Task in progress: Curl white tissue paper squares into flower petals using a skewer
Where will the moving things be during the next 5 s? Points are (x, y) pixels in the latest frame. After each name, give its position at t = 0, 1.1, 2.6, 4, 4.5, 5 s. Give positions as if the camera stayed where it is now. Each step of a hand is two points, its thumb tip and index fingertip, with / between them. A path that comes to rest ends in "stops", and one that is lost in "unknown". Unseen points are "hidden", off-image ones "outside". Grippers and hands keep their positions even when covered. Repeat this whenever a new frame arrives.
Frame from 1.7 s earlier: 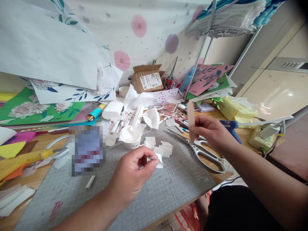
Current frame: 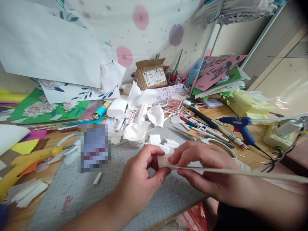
flat wooden stick: (233, 172) (139, 114) (212, 137) (205, 136) stops
left hand: (168, 166)/(164, 157) (164, 169)/(167, 160) (166, 160)/(166, 156) (169, 165)/(167, 156) stops
right hand: (181, 171)/(181, 173) (137, 127)/(136, 128) (182, 155)/(181, 154) (182, 150)/(180, 153) (181, 152)/(179, 155) (181, 151)/(180, 153)

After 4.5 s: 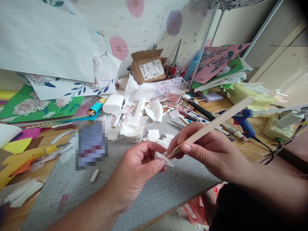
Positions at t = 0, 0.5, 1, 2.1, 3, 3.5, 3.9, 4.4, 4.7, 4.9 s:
flat wooden stick: (211, 126) (208, 125) (208, 124) (224, 133) (219, 128) (227, 135) (224, 129) (221, 127) (221, 131) (222, 128)
white tissue paper square: (164, 158) (163, 157) (166, 157) (167, 156) (168, 157) (168, 159) (167, 159) (168, 162) stops
left hand: (167, 158)/(166, 151) (167, 158)/(165, 152) (166, 157)/(165, 150) (164, 150)/(164, 152) (162, 153)/(165, 149) (165, 151)/(164, 153) (165, 152)/(163, 155) (166, 155)/(165, 158) (168, 159)/(168, 160) (165, 158)/(168, 159)
right hand: (180, 147)/(178, 150) (180, 145)/(179, 147) (182, 143)/(179, 144) (184, 155)/(183, 152) (181, 150)/(180, 150) (183, 158)/(182, 155) (184, 152)/(183, 149) (183, 149)/(182, 148) (179, 152)/(176, 151) (181, 150)/(178, 151)

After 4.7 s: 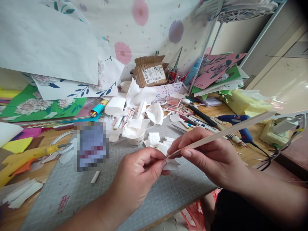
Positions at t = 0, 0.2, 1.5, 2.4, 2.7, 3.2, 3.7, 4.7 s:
flat wooden stick: (220, 135) (221, 132) (204, 116) (182, 101) (209, 129) (213, 134) (216, 135) (222, 147)
white tissue paper square: (170, 164) (170, 164) (169, 154) (162, 154) (164, 159) (167, 159) (169, 161) (166, 157)
left hand: (170, 161)/(170, 162) (167, 161)/(169, 161) (161, 164)/(170, 171) (162, 158)/(158, 160) (164, 157)/(161, 160) (165, 161)/(164, 158) (163, 155)/(164, 156) (165, 155)/(162, 152)
right hand: (181, 154)/(178, 153) (183, 153)/(180, 153) (183, 124)/(180, 133) (159, 122)/(158, 127) (180, 153)/(178, 156) (181, 151)/(179, 152) (180, 154)/(178, 154) (179, 161)/(176, 158)

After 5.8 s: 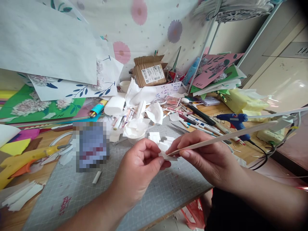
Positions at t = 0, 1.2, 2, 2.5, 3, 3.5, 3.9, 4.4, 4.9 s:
flat wooden stick: (223, 138) (232, 151) (231, 145) (228, 142) (224, 139) (228, 142) (228, 141) (228, 140) (224, 138)
white tissue paper square: (167, 156) (170, 161) (172, 161) stops
left hand: (168, 155)/(160, 155) (165, 150)/(165, 158) (167, 153)/(168, 159) stops
right hand: (181, 154)/(178, 152) (181, 163)/(179, 161) (182, 157)/(179, 157) (182, 157)/(180, 154) (185, 155)/(184, 155) (183, 157)/(182, 156) (183, 156)/(182, 155) (183, 155)/(181, 154) (183, 153)/(182, 155)

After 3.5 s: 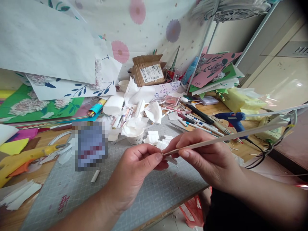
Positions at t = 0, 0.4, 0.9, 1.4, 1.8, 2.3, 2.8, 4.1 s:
flat wooden stick: (223, 139) (223, 138) (224, 137) (219, 135) (217, 135) (222, 138) (223, 138) (218, 144)

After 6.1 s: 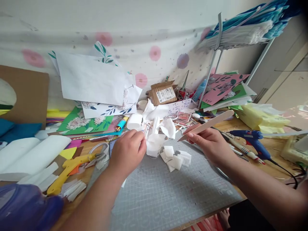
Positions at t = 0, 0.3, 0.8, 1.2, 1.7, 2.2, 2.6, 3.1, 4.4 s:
flat wooden stick: (206, 126) (203, 127) (159, 132) (169, 120) (167, 155) (169, 154) (168, 157) (167, 156) (211, 140)
white tissue paper square: (152, 146) (156, 146) (156, 166) (156, 166) (156, 166) (156, 166) (156, 166) (155, 165) (171, 159)
left hand: (142, 139)/(143, 146) (151, 146)/(152, 151) (140, 136)/(143, 138) (139, 137)/(141, 139) (141, 137)/(142, 138) (141, 137)/(141, 138) (140, 137)/(141, 139) (140, 137)/(142, 139) (167, 156)/(170, 155)
right hand: (187, 134)/(184, 137) (186, 134)/(182, 140) (158, 142)/(156, 144) (161, 131)/(159, 131) (162, 164)/(161, 167) (162, 166)/(161, 168) (161, 164)/(161, 168) (162, 165)/(159, 168) (190, 155)/(191, 156)

